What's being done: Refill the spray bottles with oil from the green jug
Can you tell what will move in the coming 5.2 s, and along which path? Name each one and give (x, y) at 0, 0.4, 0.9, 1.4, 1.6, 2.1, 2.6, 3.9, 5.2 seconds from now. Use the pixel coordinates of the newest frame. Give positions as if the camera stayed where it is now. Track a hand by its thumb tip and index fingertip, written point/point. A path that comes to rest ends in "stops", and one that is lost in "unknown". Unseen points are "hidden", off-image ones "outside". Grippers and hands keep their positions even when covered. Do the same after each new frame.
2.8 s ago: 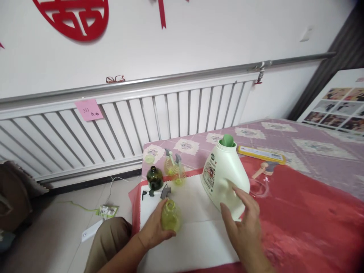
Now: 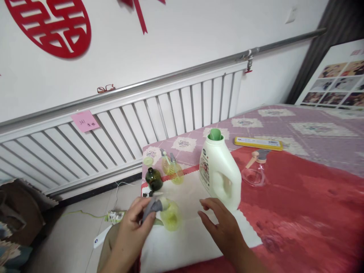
yellow translucent spray bottle: (171, 216) (171, 216) (171, 216) (172, 213) (179, 217) (191, 226) (191, 224) (191, 227) (187, 225)
gray and green trigger spray head: (154, 208) (174, 228) (198, 214) (244, 190) (253, 192) (224, 196) (198, 197) (192, 202) (187, 207)
left hand: (154, 210)/(156, 200) (175, 234)/(177, 227) (163, 226)/(157, 206) (176, 220)/(165, 198) (182, 226)/(173, 201) (193, 238)/(187, 208) (196, 235)/(189, 204) (195, 233)/(191, 207) (192, 219)/(186, 209)
right hand: (202, 210)/(199, 203) (185, 235)/(181, 219) (201, 221)/(196, 215) (234, 193)/(234, 189) (238, 194)/(238, 187) (213, 203)/(212, 194) (195, 204)/(192, 198) (192, 212)/(187, 206) (182, 216)/(189, 210)

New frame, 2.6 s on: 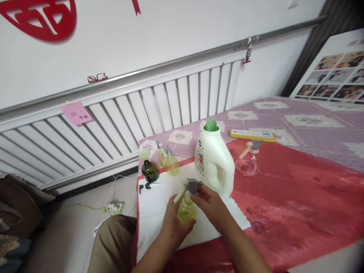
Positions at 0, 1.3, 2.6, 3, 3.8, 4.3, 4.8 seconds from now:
yellow translucent spray bottle: (187, 212) (186, 214) (180, 213) (178, 209) (183, 211) stops
gray and green trigger spray head: (193, 186) (187, 191) (183, 196) stops
left hand: (190, 221)/(184, 193) (190, 219)/(186, 196) (187, 207)/(181, 198) (183, 204)/(181, 197) (183, 210)/(179, 199) (185, 217)/(182, 198) (183, 218)/(181, 198)
right hand: (190, 193)/(187, 188) (187, 200)/(182, 195) (177, 204)/(184, 199) (182, 208)/(176, 195) (183, 209)/(179, 201) (181, 210)/(181, 199) (179, 208)/(181, 200)

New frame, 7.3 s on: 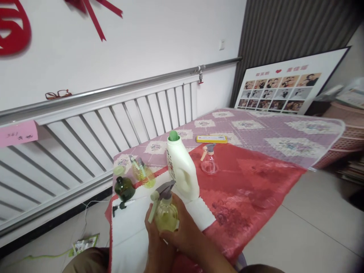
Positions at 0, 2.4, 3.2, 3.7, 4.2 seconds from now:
yellow translucent spray bottle: (167, 218) (225, 175) stops
gray and green trigger spray head: (165, 190) (228, 159) stops
left hand: (172, 223)/(148, 203) (150, 251)/(148, 229) (150, 179)/(136, 169) (153, 174)/(140, 169) unknown
right hand: (163, 235)/(169, 193) (231, 176)/(251, 164) (217, 179)/(224, 166) (217, 178)/(223, 166) (213, 180)/(217, 169)

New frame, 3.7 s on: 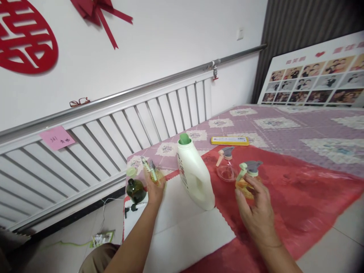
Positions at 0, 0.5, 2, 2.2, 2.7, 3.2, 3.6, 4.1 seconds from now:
yellow translucent spray bottle: (158, 179) hidden (178, 231) (179, 228) (176, 234) (174, 237) stops
gray and green trigger spray head: (152, 166) hidden (169, 218) (168, 218) (170, 220) (171, 220) stops
right hand: (237, 189)/(244, 175) (232, 191)/(237, 178) (172, 228)/(168, 218) (171, 230)/(170, 211) (168, 227)/(171, 213) (171, 226)/(169, 216) (171, 224)/(168, 216) (170, 230)/(170, 209)

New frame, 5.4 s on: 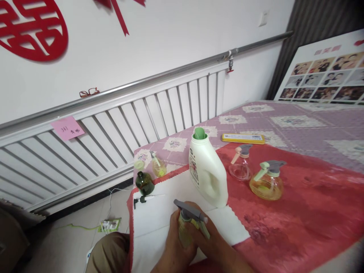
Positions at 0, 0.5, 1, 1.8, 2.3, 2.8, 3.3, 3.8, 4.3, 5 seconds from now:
yellow translucent spray bottle: (186, 231) (188, 231) (190, 229) (190, 228) (195, 230) stops
gray and green trigger spray head: (190, 212) (196, 210) (261, 199) (220, 200) (205, 197) (207, 200) (207, 203) (158, 192) (160, 190) (161, 191)
left hand: (196, 235)/(187, 209) (196, 238)/(183, 207) (193, 242)/(181, 210) (193, 245)/(177, 206) (187, 203)/(185, 190) (203, 210)/(206, 198) (198, 218)/(204, 200) (152, 193)/(149, 189) (158, 192)/(153, 192) (168, 211)/(168, 213)
right hand: (187, 221)/(180, 208) (190, 216)/(181, 204) (235, 197)/(227, 189) (208, 199)/(208, 191) (204, 201)/(203, 190) (207, 201)/(208, 193) (211, 203)/(214, 193) (223, 200)/(225, 188) (218, 199)/(216, 192) (227, 195)/(228, 183)

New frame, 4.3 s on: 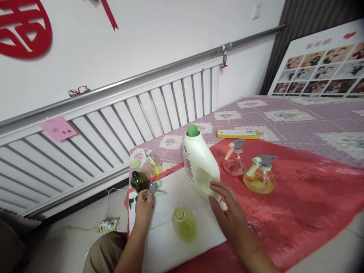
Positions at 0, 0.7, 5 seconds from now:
left hand: (153, 190)/(149, 191) (163, 210)/(163, 211) (152, 241)/(156, 230)
right hand: (211, 195)/(209, 188) (220, 191)/(221, 179) (205, 172)/(209, 167)

